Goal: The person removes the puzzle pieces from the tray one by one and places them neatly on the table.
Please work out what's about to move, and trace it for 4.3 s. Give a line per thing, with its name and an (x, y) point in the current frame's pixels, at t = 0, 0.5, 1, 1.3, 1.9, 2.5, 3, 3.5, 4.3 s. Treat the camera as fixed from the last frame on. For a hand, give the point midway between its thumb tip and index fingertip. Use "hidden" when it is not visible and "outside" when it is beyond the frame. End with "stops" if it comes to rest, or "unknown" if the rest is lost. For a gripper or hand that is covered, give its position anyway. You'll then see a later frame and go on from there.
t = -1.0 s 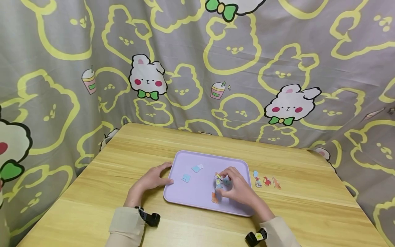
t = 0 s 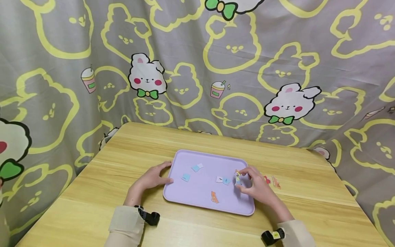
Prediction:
yellow and blue cartoon puzzle piece: (238, 178) (249, 179) (258, 180) (263, 181) (273, 182) (281, 184) (286, 185) stops
right hand: (238, 181) (250, 181) (260, 183) (266, 182) (275, 183) (283, 185) (288, 186) stops

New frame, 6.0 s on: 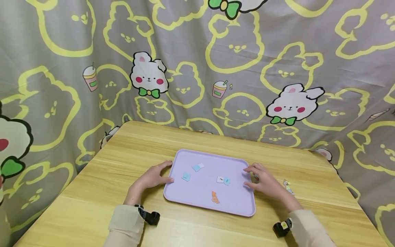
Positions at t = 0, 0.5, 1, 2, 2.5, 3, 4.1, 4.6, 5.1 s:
white and blue marked puzzle piece: (224, 180) (224, 180) (224, 180) (223, 180) (220, 181) (221, 180) (233, 186) (241, 190) (252, 193)
right hand: (245, 179) (233, 179) (225, 179) (222, 183) (220, 183) (222, 183) (234, 189) (243, 192) (253, 195)

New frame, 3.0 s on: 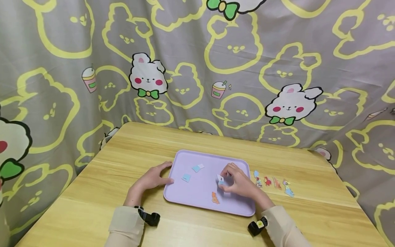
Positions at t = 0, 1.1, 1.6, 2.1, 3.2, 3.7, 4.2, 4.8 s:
white and blue marked puzzle piece: (221, 180) (233, 186) (241, 190) (251, 193) (261, 195) stops
right hand: (221, 183) (234, 189) (242, 192) (252, 195) (261, 198) (262, 198) (259, 197) (249, 196)

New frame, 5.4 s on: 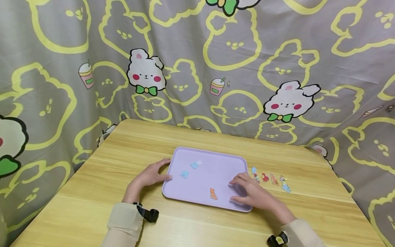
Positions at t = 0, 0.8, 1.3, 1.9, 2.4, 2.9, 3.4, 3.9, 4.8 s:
orange puzzle piece: (214, 194) (214, 194) (213, 194) (212, 194) (212, 191) (219, 190) (231, 190) (247, 190) (267, 192)
right hand: (231, 194) (214, 196) (213, 197) (213, 197) (214, 194) (221, 193) (235, 195) (249, 194) (270, 197)

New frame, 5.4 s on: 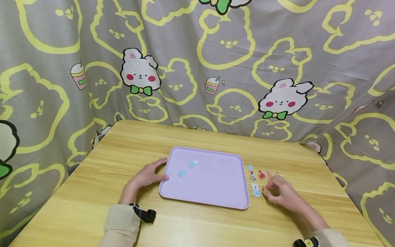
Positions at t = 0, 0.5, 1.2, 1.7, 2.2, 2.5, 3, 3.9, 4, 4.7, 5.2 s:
right hand: (267, 194) (267, 192) (263, 189) (246, 182) (223, 175) (210, 174) (200, 172) (192, 168) (192, 167) (190, 170) (189, 172)

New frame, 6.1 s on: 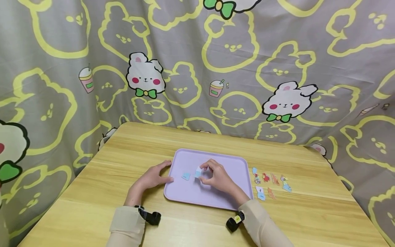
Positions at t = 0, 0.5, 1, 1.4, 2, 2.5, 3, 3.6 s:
light blue puzzle piece with pale tip: (198, 172) (203, 174) (209, 175) (215, 177) (225, 181) (237, 184) (250, 187) (262, 190)
right hand: (200, 175) (205, 176) (211, 178) (216, 180) (227, 183) (239, 186) (253, 189) (265, 193)

